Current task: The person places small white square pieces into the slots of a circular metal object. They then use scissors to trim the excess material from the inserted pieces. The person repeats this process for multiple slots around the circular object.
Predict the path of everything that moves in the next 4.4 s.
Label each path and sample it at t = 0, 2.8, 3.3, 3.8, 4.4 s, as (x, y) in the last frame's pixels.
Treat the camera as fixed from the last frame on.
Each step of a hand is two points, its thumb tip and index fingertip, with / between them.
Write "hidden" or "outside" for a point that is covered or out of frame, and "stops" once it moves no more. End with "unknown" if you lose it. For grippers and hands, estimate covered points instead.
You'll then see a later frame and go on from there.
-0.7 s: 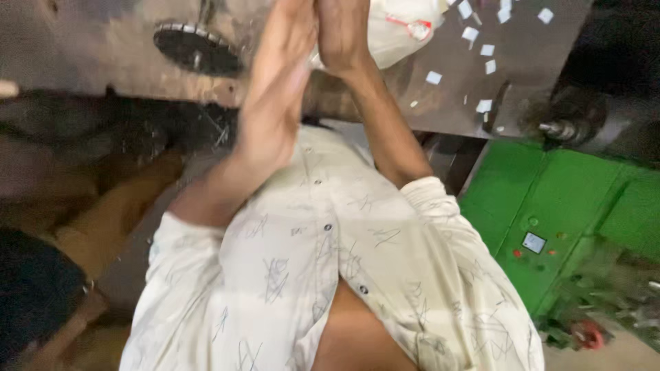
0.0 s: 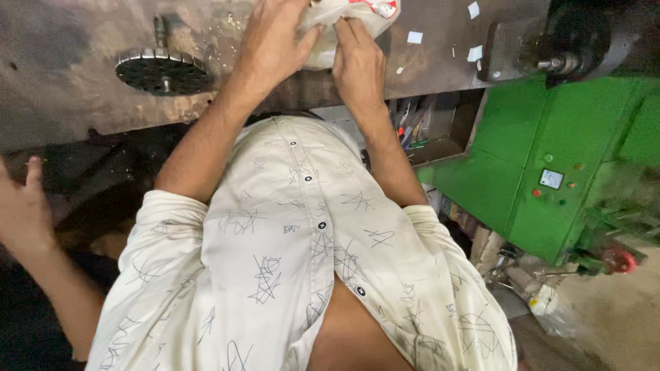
slotted round metal disc with shaft: (163, 72) (163, 72) (161, 92) (228, 59) (250, 64)
bunch of small white squares: hidden (321, 39) (307, 39) stops
right hand: (343, 42)/(334, 16) (335, 45)/(338, 12) (389, 26)/(390, 13) unknown

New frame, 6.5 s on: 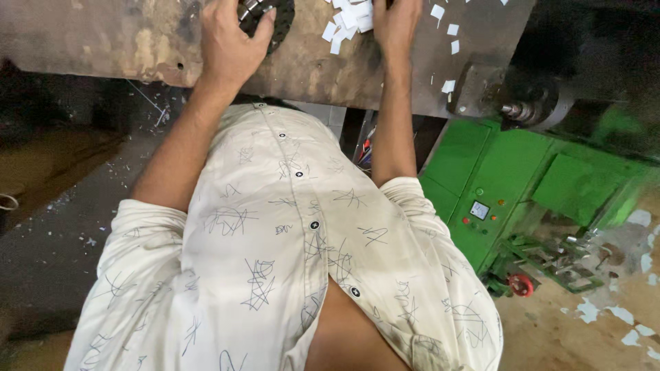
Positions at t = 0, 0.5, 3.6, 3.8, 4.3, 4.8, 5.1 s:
slotted round metal disc with shaft: (265, 21) (270, 15) (268, 5) (268, 6) (255, 20) (247, 26) (247, 22)
small white square piece: hidden hidden hidden hidden (276, 8) outside (255, 9)
left hand: (269, 15)/(253, 1) (267, 10)/outside (264, 0)/outside (262, 2)/outside outside (241, 5)/outside (242, 4)/outside

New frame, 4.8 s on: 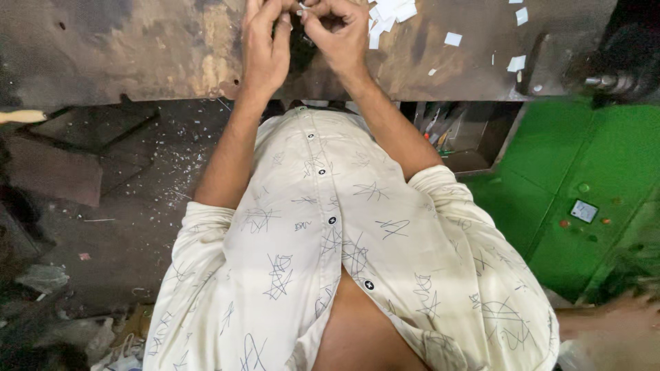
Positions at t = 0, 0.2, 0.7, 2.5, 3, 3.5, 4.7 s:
slotted round metal disc with shaft: (296, 36) (297, 33) (298, 30) (307, 32) (308, 29) (304, 33) (304, 33)
small white square piece: hidden hidden hidden hidden hidden outside (310, 16)
left hand: (285, 18)/(291, 7) (287, 17)/outside (282, 25)/outside (305, 24)/outside (306, 23)/(286, 10) (300, 23)/(275, 4) (297, 18)/outside
right hand: (305, 13)/(308, 18) (308, 17)/(311, 21) (299, 25)/(306, 25) outside unknown

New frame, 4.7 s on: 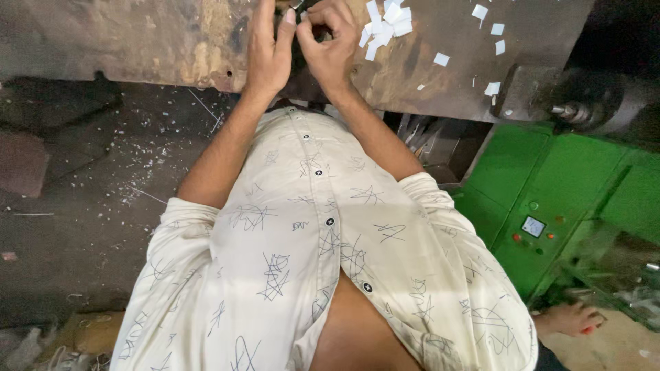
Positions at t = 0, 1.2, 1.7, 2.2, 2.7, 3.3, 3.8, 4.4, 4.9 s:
slotted round metal disc with shaft: (296, 31) (288, 42) (288, 34) (299, 38) (349, 90) (340, 94) (331, 82) (336, 82) (335, 85)
small white square piece: hidden hidden (351, 49) (351, 65) (351, 85) (337, 86) (328, 71) (337, 70) (335, 72)
left hand: (290, 15)/outside (285, 29)/(262, 1) (286, 22)/outside (299, 38)/(277, 13) (347, 99)/(346, 85) (334, 100)/(335, 88) (328, 94)/(312, 65) (331, 94)/(320, 77) (332, 99)/(322, 83)
right hand: (305, 19)/(310, 21) (362, 59)/(376, 47) (347, 57)/(352, 48) unknown

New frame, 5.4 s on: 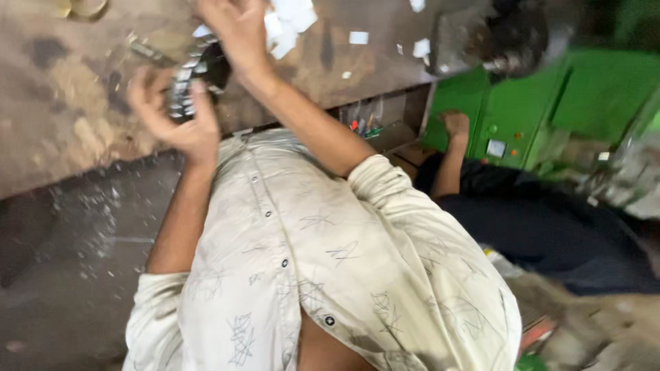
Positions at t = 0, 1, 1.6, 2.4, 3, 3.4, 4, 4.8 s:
slotted round metal disc with shaft: (201, 80) (200, 59) (196, 57) (186, 69) (237, 102) (242, 106) (195, 76) (183, 65)
small white square piece: (222, 73) (207, 45) (202, 51) hidden hidden hidden (200, 62) (210, 41)
left hand: (197, 83)/(142, 66) (184, 49)/(179, 33) (190, 49)/(183, 45) (188, 64)/(146, 50) (245, 114)/(224, 110) (248, 120)/(220, 109) (202, 78)/(167, 65) (185, 73)/(135, 28)

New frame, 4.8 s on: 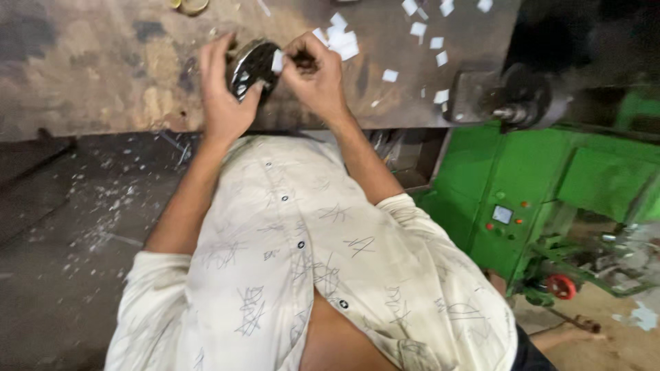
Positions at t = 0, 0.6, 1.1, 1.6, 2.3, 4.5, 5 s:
slotted round metal disc with shaft: (254, 72) (227, 91) stops
brass-handled scissors: (190, 5) outside outside outside (263, 86) (286, 115) (285, 110)
small white square piece: (277, 62) (209, 52) (174, 43) (170, 25) (157, 12) hidden hidden
left hand: (252, 80)/(229, 35) (205, 64)/(205, 57) (180, 50)/(162, 30) (168, 19)/(164, 6) (141, 6)/outside (220, 52)/(227, 48) (217, 48)/(227, 47)

